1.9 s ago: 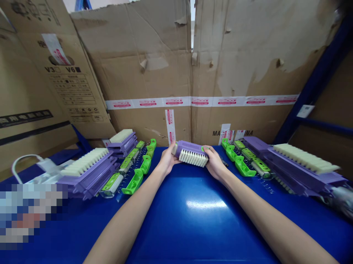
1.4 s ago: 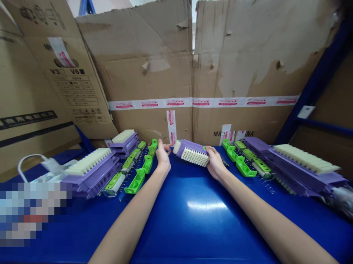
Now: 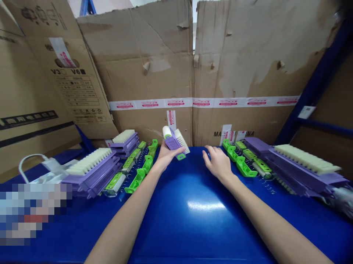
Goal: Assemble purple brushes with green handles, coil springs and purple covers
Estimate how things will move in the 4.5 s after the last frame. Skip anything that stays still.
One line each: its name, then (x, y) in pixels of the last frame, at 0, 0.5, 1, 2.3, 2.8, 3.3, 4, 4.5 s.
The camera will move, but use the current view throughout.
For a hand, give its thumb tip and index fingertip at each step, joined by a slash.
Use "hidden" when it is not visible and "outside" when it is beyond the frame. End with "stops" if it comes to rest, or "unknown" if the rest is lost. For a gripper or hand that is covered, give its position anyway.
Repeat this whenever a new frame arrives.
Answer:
purple brush with green handle: (175, 142) (181, 149) (183, 154) (186, 157) (189, 157) (195, 152) (195, 156) (195, 157)
clear plastic cap: (208, 156) (201, 157) (197, 158) (202, 159) (203, 161) (204, 160) hidden hidden
left hand: (185, 148)/(177, 139) (181, 154)/(175, 141) (181, 157)/(184, 145) (189, 161)/(190, 149) (191, 166)/(190, 146) (191, 164)/(185, 147) (195, 159)/(189, 145) (184, 158)/(184, 146)
right hand: (203, 152)/(203, 148) (204, 161)/(203, 147) (199, 155)/(203, 143) (200, 153)/(202, 143) (202, 151)/(203, 146) (207, 149)/(206, 148) (213, 147)/(210, 146) (213, 147)/(210, 145)

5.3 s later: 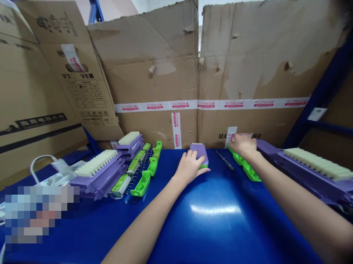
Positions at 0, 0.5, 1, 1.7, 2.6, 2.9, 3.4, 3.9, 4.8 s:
purple brush with green handle: (199, 155) (198, 155) (198, 155) (195, 154) (190, 137) (201, 136) (242, 141) (260, 144) (263, 145)
purple brush body: (268, 150) (268, 150) (259, 145) (246, 139) (207, 159) (208, 158) (205, 154) stops
left hand: (210, 170)/(203, 159) (209, 169)/(202, 159) (209, 169)/(203, 159) (205, 165)/(200, 156) (199, 153)/(189, 140) (207, 161)/(201, 144) (206, 166)/(203, 154) stops

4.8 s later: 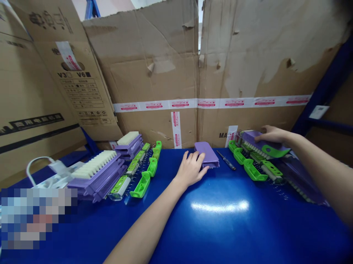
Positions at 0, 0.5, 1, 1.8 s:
purple brush with green handle: (264, 144) (269, 144) (275, 147) (277, 151)
right hand: (253, 140)/(258, 132) (258, 140)/(265, 130) (263, 144)/(267, 136) (265, 146)/(267, 142)

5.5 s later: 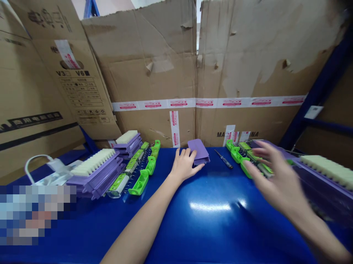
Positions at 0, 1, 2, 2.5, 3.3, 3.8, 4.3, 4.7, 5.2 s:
purple brush body: (199, 151) (196, 150) (195, 151) (197, 152) (192, 152) (192, 153) (194, 157) stops
green plastic handle: (247, 169) (247, 171) (250, 177) (250, 175) (215, 159) (214, 152) (215, 149) (213, 150) (206, 151)
left hand: (203, 165)/(196, 153) (194, 158)/(191, 150) (187, 156)/(187, 148) (195, 161)/(195, 158) (193, 158)/(187, 148) (191, 156)/(185, 148) (192, 157)/(187, 155) (195, 163)/(194, 152) (198, 167)/(194, 148)

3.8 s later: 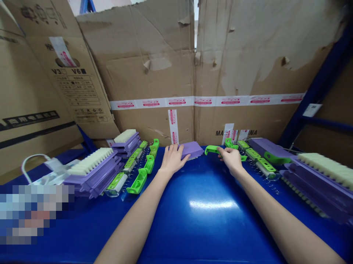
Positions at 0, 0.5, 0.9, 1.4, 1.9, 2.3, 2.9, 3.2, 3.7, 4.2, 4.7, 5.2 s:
green plastic handle: (213, 150) (213, 147) (211, 149) (204, 150) (202, 152) (202, 151) (205, 148) (205, 149) (202, 149) (196, 146) (196, 147) hidden
left hand: (189, 155)/(184, 147) (190, 156)/(186, 153) (194, 161)/(193, 150) (196, 165)/(193, 146) (192, 165)/(193, 145) (191, 164)/(193, 144) (199, 163)/(195, 144) (199, 163)/(195, 145) (199, 159)/(190, 143) (194, 151)/(182, 140) (189, 153)/(183, 143) (188, 149)/(183, 149)
right hand: (217, 148)/(222, 156) (219, 146)/(219, 155) (215, 147)/(219, 154) (207, 153)/(204, 149) (203, 161)/(200, 147) (203, 158)/(201, 146) (207, 152)/(203, 143) (206, 155)/(203, 143) (199, 153)/(199, 142) (216, 148)/(216, 140) (227, 150)/(229, 148) (225, 149)/(226, 149)

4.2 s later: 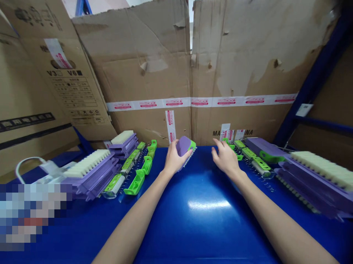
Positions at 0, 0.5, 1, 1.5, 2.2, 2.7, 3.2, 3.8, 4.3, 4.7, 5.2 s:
green plastic handle: (192, 146) (193, 147) hidden hidden hidden hidden hidden hidden hidden hidden (174, 147)
small green slotted plate: (262, 164) (262, 164) (262, 164) hidden hidden (257, 170) hidden hidden hidden (200, 160) (195, 159)
left hand: (191, 151)/(179, 140) (187, 154)/(181, 143) (185, 150)/(180, 149) (189, 155)/(180, 150) (188, 154)/(179, 151) (187, 154)/(179, 151) (187, 154)/(179, 150) (188, 154)/(179, 151) (187, 153)/(180, 149) (185, 153)/(181, 147) (196, 162)/(194, 159)
right hand: (213, 148)/(213, 140) (224, 149)/(226, 148) (222, 149)/(223, 149) (240, 152)/(241, 149) (254, 159)/(253, 154) (251, 165)/(246, 160) (249, 162)/(246, 157) (245, 158)/(242, 153) (227, 147)/(224, 140) (202, 157)/(197, 152) (199, 159)/(197, 149)

